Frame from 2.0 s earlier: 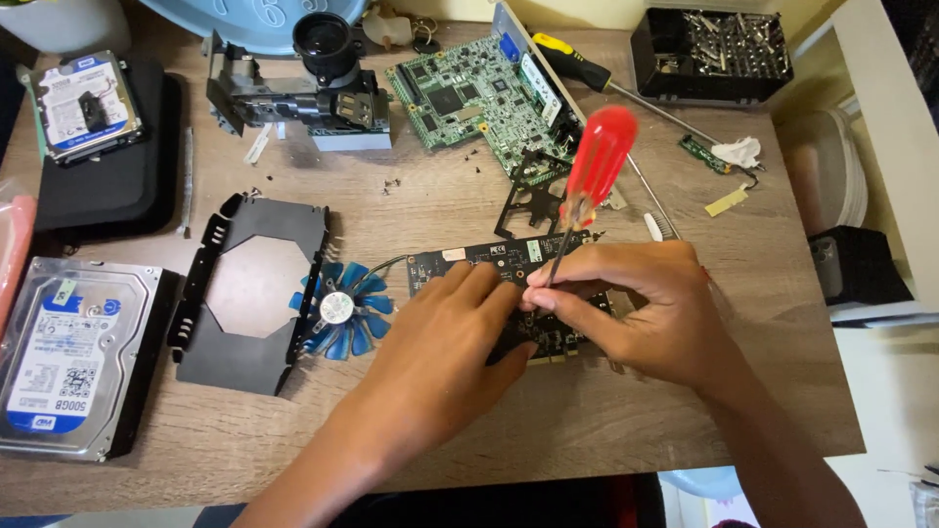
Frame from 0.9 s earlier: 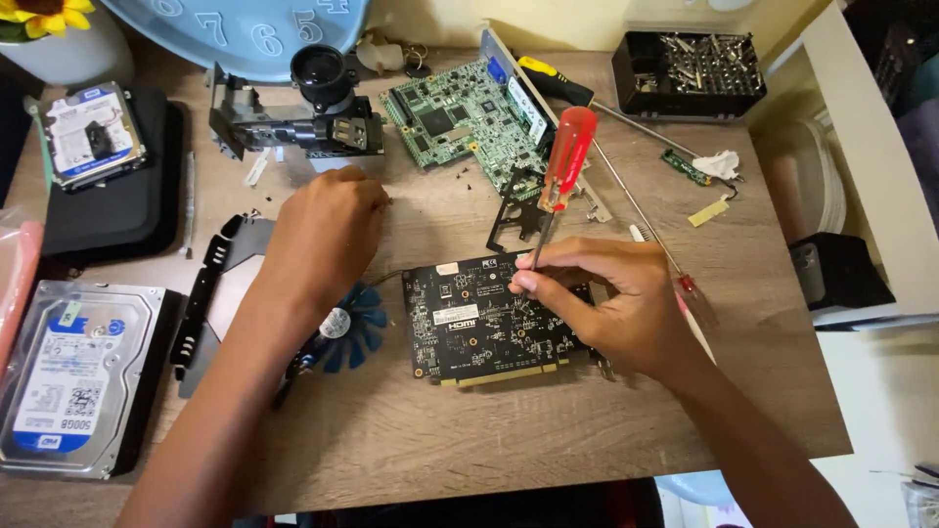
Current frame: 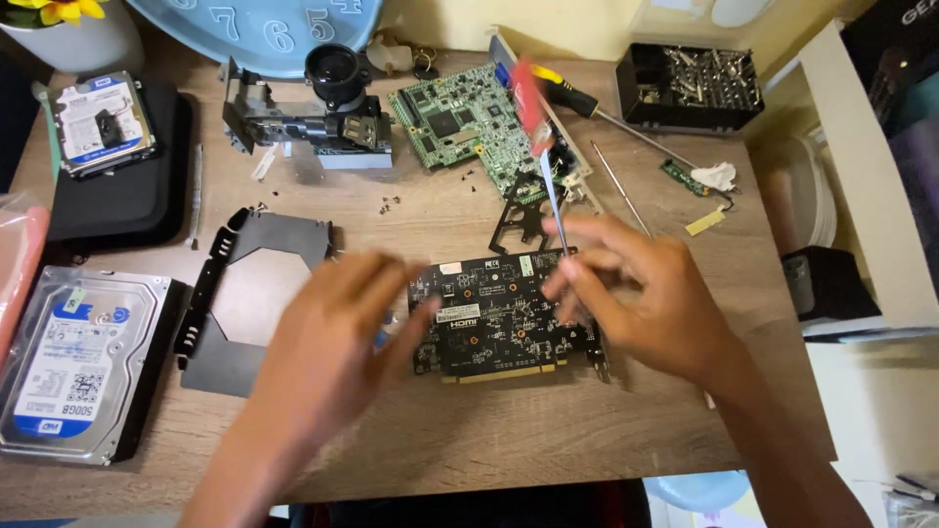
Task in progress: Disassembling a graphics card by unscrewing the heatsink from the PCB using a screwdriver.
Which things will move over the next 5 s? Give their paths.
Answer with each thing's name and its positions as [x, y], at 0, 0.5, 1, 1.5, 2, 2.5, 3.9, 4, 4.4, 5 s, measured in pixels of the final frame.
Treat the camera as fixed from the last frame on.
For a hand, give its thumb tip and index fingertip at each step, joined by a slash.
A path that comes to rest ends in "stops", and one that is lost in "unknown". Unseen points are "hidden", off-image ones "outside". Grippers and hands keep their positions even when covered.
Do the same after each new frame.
red-handled screwdriver: [544, 154] [620, 360] stops
black graphics card circuit board: [502, 315] [502, 315] [502, 315] [504, 316] [505, 318] [499, 318] [562, 283] [560, 275] [526, 237] [514, 248]
left hand: [440, 306]/[432, 268] [439, 377]/[417, 351] [455, 393]/[418, 335] [451, 386]/[427, 346] [451, 387]/[425, 354] [446, 383]/[424, 352] [423, 270]/[396, 263] [423, 266]/[405, 254] [420, 193]/[419, 199] [422, 206]/[421, 221]
right hand: [562, 275]/[541, 228] [666, 417]/[654, 395] [634, 394]/[649, 365] [574, 397]/[577, 322] [582, 374]/[578, 326] [586, 367]/[584, 330] [699, 295]/[672, 273] [705, 272]/[677, 258] [647, 191]/[643, 221] [616, 184]/[607, 213]

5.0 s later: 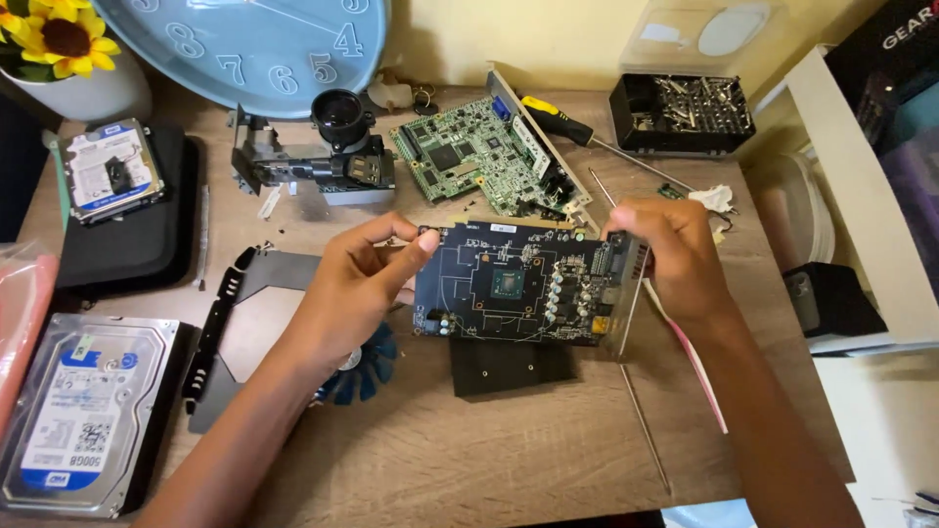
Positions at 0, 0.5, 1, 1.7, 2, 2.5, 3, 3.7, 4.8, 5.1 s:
black graphics card circuit board: [521, 283] [515, 270] [509, 256] [536, 237] [607, 184] [594, 192] [559, 321] [519, 352] [556, 376] [556, 376]
black finned heatsink: [511, 364] [511, 364] [511, 364] [511, 364] [529, 345] [562, 381] [405, 357] [383, 340] [462, 400] [460, 401]
left hand: [429, 243]/[428, 257] [416, 237]/[418, 250] [409, 231]/[413, 238] [384, 229]/[429, 226] [551, 448]/[523, 290] [545, 440]/[550, 347] [335, 344]/[408, 332] [382, 374]/[400, 341] [454, 421]/[450, 398] [452, 427]/[457, 395]
right hand: [618, 217]/[611, 244] [617, 251]/[599, 234] [573, 277]/[573, 216] [575, 258]/[600, 193] [644, 210]/[686, 160] [652, 201]/[674, 172] [595, 272]/[577, 258] [558, 290]/[552, 267] [529, 438]/[489, 308] [533, 424]/[494, 320]

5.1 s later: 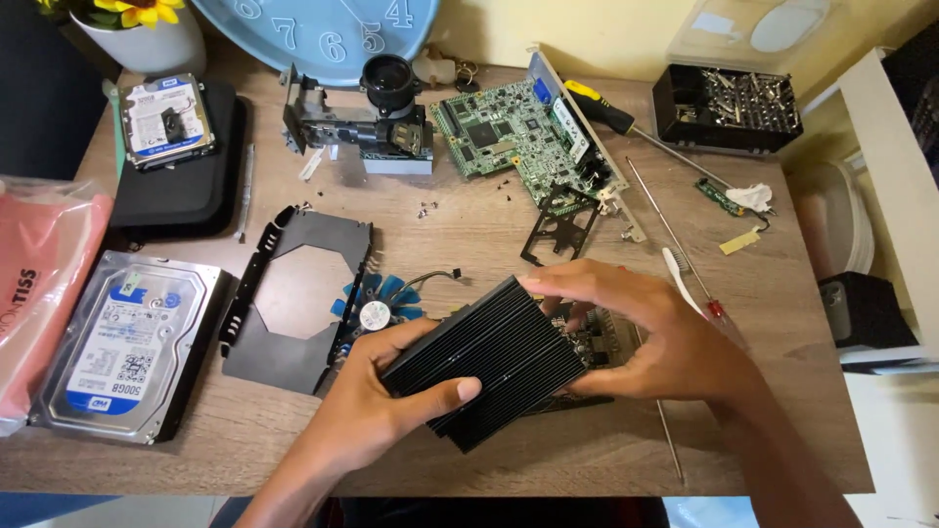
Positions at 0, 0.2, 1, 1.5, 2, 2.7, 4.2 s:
black finned heatsink: [486, 362] [485, 358] [479, 352] [477, 347] [472, 336] [508, 257] [511, 262]
left hand: [478, 385]/[482, 358] [476, 382]/[478, 360] [471, 376]/[474, 345] [470, 370]/[469, 354] [464, 356]/[471, 320] [501, 273]/[508, 244] [449, 225]/[520, 209]
right hand: [556, 391]/[528, 285] [554, 380]/[531, 299] [554, 375]/[540, 277] [554, 367]/[554, 258] [564, 347]/[565, 271] [574, 324]/[595, 223] [719, 376]/[744, 395]

